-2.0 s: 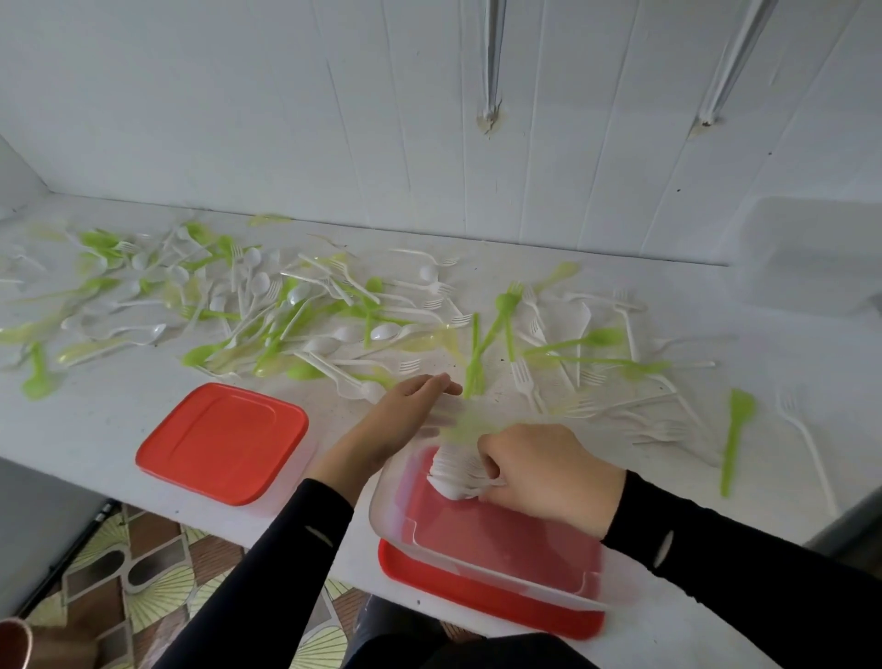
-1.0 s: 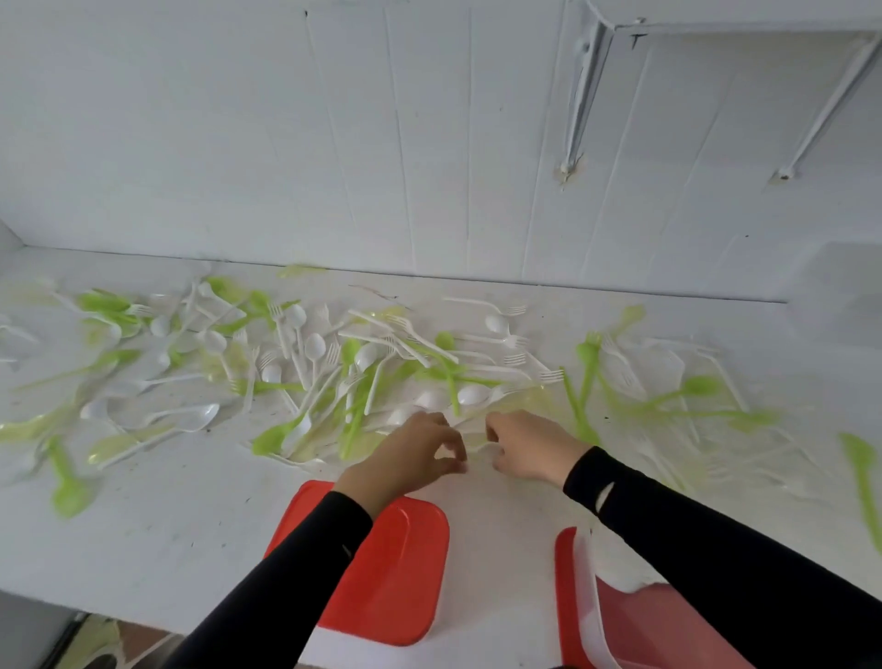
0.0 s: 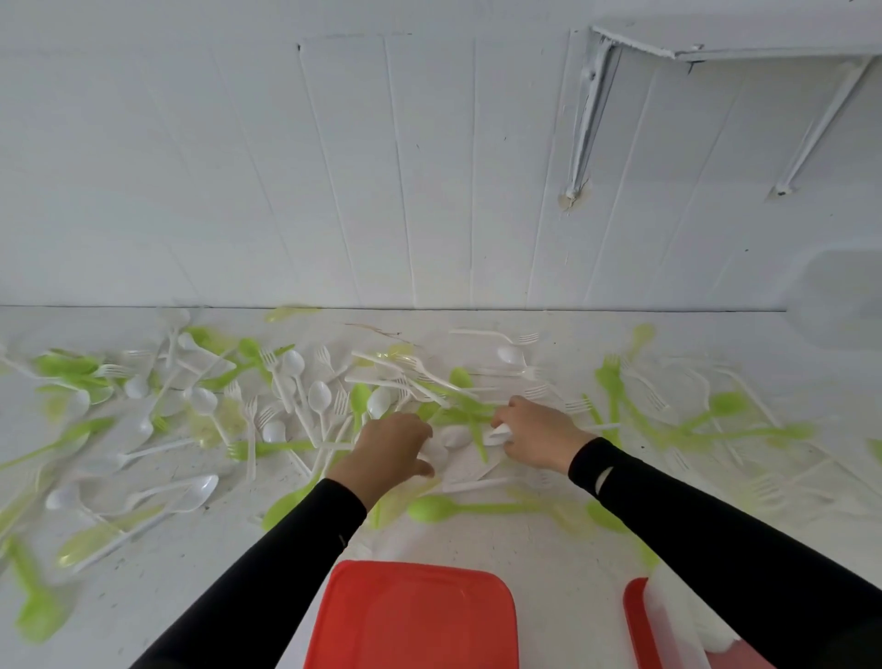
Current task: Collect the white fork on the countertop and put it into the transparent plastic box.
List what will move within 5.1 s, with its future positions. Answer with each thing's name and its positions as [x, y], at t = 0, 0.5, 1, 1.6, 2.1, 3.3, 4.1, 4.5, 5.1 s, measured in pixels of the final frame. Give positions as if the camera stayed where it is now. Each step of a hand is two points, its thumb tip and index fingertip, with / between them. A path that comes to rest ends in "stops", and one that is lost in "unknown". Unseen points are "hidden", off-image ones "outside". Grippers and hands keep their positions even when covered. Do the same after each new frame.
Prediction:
bunch of white plastic spoons: [433, 451] [446, 438] [458, 424] [344, 374] [387, 390] [386, 375] [649, 378] [757, 394] [774, 415]
small bunch of white plastic spoons: [499, 435] [523, 390] [525, 339] [518, 346] [432, 374] [518, 379] [739, 409] [862, 426] [834, 434]
left hand: [433, 462]/[429, 429] [457, 468]/[459, 420] [442, 435]/[453, 409] [341, 340]/[345, 337] [387, 396]/[375, 381] [413, 319]/[397, 335] [693, 280]/[647, 300] [732, 310]/[751, 328] [780, 348]/[781, 355]
right hand: [507, 437]/[494, 424] [517, 397]/[520, 390] [520, 343]/[526, 334] [513, 350]/[518, 345] [420, 377]/[430, 375] [491, 385]/[490, 385] [712, 387]/[720, 353] [834, 367]/[813, 360] [815, 380]/[795, 382]

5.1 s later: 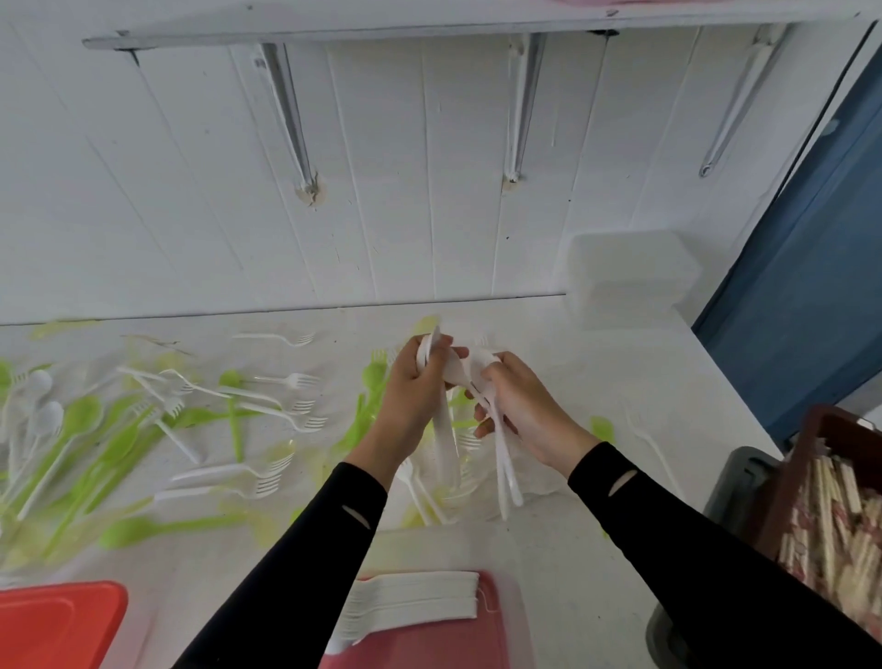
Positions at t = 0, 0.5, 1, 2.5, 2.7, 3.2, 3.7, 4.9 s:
bunch of white plastic spoons: [440, 407] [446, 415] [445, 409] [439, 431] [439, 411] [443, 366] [375, 427] [355, 661]
small bunch of white plastic spoons: [496, 421] [509, 444] [507, 410] hidden hidden hidden hidden hidden
left hand: [443, 341]/[453, 347] [454, 341]/[460, 341] [436, 337]/[446, 334] [456, 346]/[451, 343] [435, 342]/[427, 330] [448, 343]/[423, 309] [321, 446]/[328, 420] [294, 504]/[315, 505]
right hand: [482, 369]/[469, 372] [464, 356]/[465, 378] [506, 358]/[473, 365] [446, 388]/[434, 381] [423, 433]/[426, 372] [458, 399]/[461, 373] [383, 461]/[382, 437] outside/[393, 625]

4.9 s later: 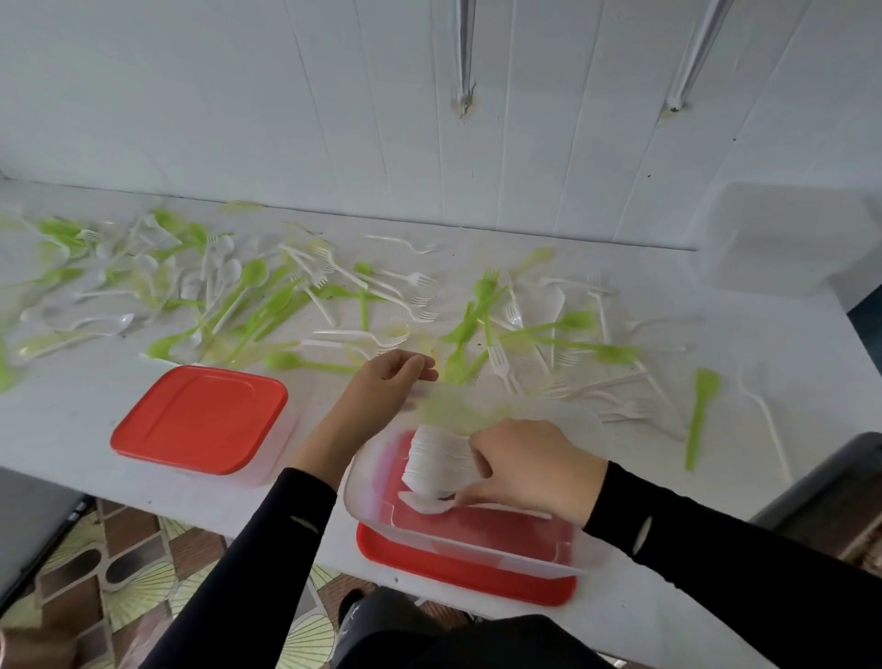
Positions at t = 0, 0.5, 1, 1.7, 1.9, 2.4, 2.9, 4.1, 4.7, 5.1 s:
bundle of white plastic spoons: hidden hidden hidden [143, 295] [123, 259] [196, 285] [194, 280] [175, 284] [186, 282] [163, 268]
few white plastic spoons: hidden hidden hidden hidden hidden [267, 307] [254, 292] [232, 284] [222, 270] [214, 265]
left hand: [417, 356]/[432, 363] [298, 312]/[320, 318] [118, 337]/[119, 332] [130, 293]/[123, 295] [97, 251]/[88, 251] [204, 284]/[189, 277] [195, 291]/[188, 280] [187, 241]/[188, 236] [193, 237]/[195, 240] [146, 206]/[152, 212]
right hand: [450, 493]/[481, 467] [306, 319]/[322, 334] [196, 339]/[223, 348] [222, 283]/[237, 286] [242, 291]/[252, 283] [285, 287]/[293, 287] [254, 284]/[267, 283] [219, 248]/[231, 252] [211, 268]/[231, 278] [207, 276]/[218, 276]

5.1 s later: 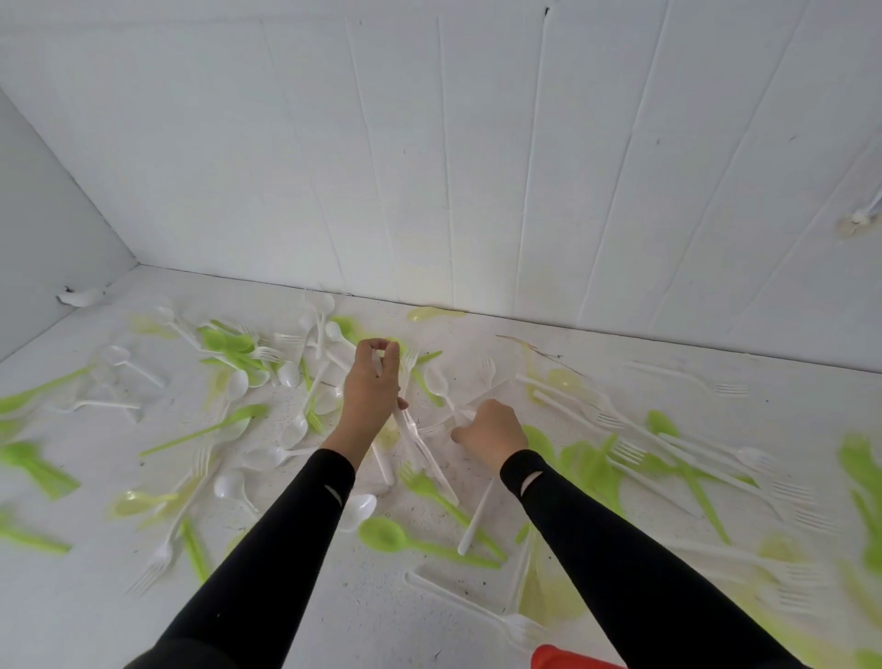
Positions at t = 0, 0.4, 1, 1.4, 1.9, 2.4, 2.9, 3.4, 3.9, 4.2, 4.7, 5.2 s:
bundle of white plastic spoons: [411, 428] [423, 440] [473, 542] [464, 639] [299, 618] [199, 537] [178, 554] [217, 493] [246, 435] [232, 424] [233, 441] [288, 430]
few white plastic spoons: [466, 417] [473, 438] [508, 534] hidden hidden hidden hidden hidden hidden hidden hidden hidden
handful of white plastic spoons: hidden hidden hidden hidden hidden [352, 497] [323, 447] [311, 449] [296, 414] [330, 397] [361, 401] [331, 393]
left hand: [393, 345]/[392, 348] [418, 387]/[407, 393] [462, 449]/[475, 451] [441, 517]/[492, 518] [315, 527]/[329, 546] [188, 462]/[213, 449] [240, 470]/[208, 478] [223, 441]/[211, 425] [253, 359]/[251, 361] [234, 342]/[229, 330] [256, 369]/[258, 377] [280, 429]/[307, 423]
right hand: [456, 432]/[469, 431] [448, 457]/[460, 420] [496, 460]/[470, 461] [446, 509]/[458, 446] [308, 489]/[341, 470] [374, 491]/[382, 472] [302, 411]/[303, 406] [308, 451]/[317, 452] [272, 420]/[286, 409] [311, 391]/[322, 398] [355, 404]/[371, 402] [333, 391]/[342, 372]

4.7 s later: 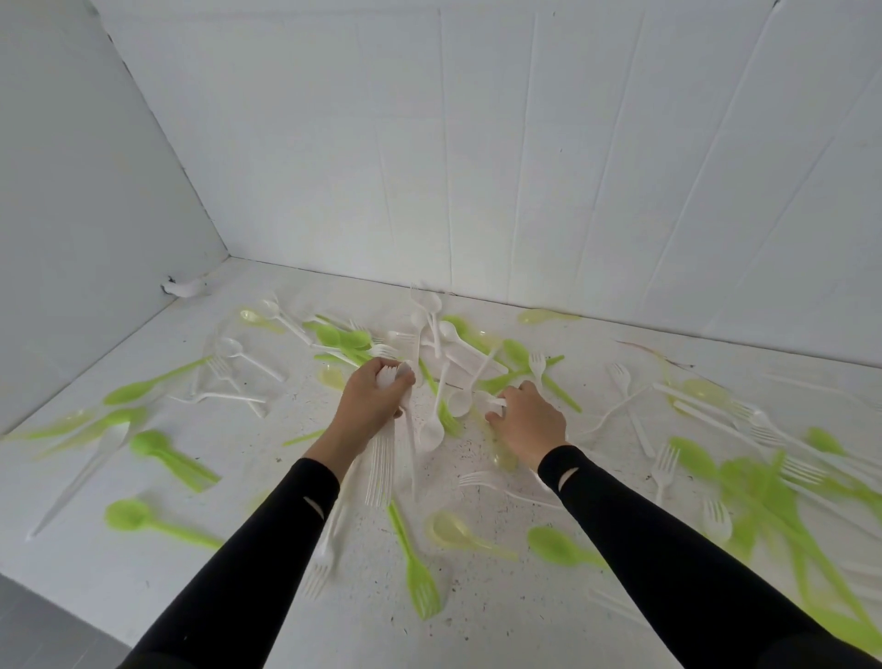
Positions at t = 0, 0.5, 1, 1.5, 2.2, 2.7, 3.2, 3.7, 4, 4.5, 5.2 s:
bundle of white plastic spoons: [386, 441] [427, 432] [434, 382] [515, 406] outside outside outside outside outside outside outside
handful of white plastic spoons: [496, 404] [466, 395] [490, 377] [591, 438] hidden hidden hidden hidden hidden hidden hidden
left hand: [408, 368]/[406, 376] [420, 430]/[444, 425] [451, 383]/[445, 376] [541, 324]/[526, 327] outside outside outside outside outside outside outside
right hand: [493, 407]/[504, 405] [472, 393]/[474, 373] [484, 374]/[489, 365] [549, 372]/[548, 401] outside outside outside outside outside outside outside

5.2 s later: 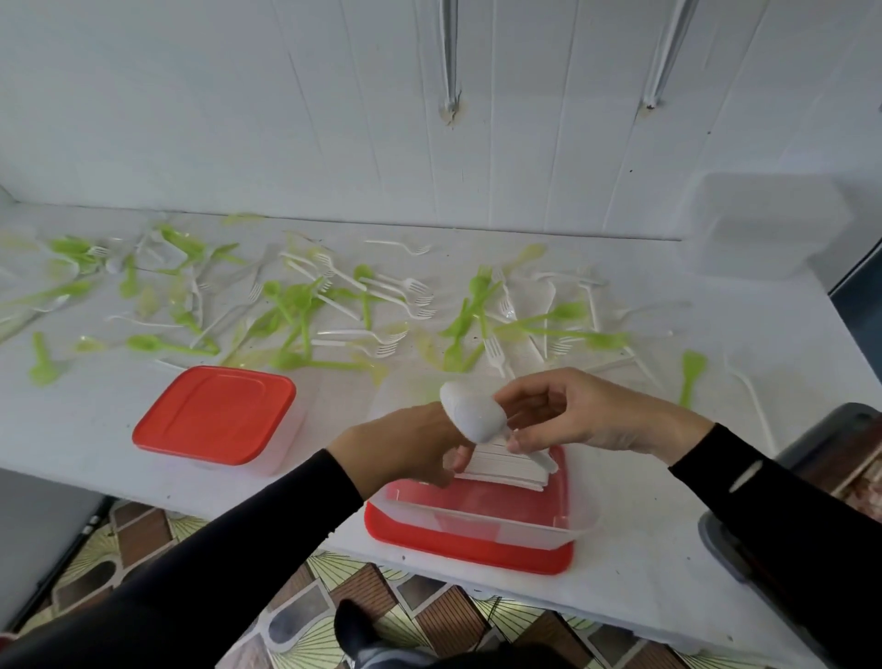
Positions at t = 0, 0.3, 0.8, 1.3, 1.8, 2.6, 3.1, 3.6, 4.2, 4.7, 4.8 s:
stack of white plastic spoons: [503, 466] [503, 466] [503, 466] [438, 459] hidden hidden hidden hidden hidden hidden hidden
bundle of white plastic spoons: [493, 428] [467, 489] [437, 491] [433, 487] hidden hidden hidden hidden hidden hidden hidden
white plastic spoon: hidden hidden hidden hidden hidden [33, 309] [33, 309] [43, 265] [108, 258] [119, 200] [110, 189]
white plastic spoon: hidden hidden hidden hidden hidden hidden [16, 271] [42, 269] [42, 266] [79, 254] [83, 267]
left hand: [452, 471]/[461, 458] [460, 465]/[465, 463] [443, 435]/[458, 437] [387, 354]/[387, 352] [188, 351]/[186, 351] outside outside [45, 260]/[48, 261] [55, 233]/[46, 228] [83, 261]/[93, 257] [86, 270]/[101, 266]
right hand: [515, 450]/[488, 414] [493, 498]/[461, 477] [459, 493]/[456, 468] [444, 484]/[465, 467] [222, 382]/[250, 387] [1, 380]/[22, 385] [15, 309]/[62, 297] [61, 247]/[68, 246] [98, 261]/[120, 253] [117, 208]/[119, 204] [113, 188]/[108, 187]

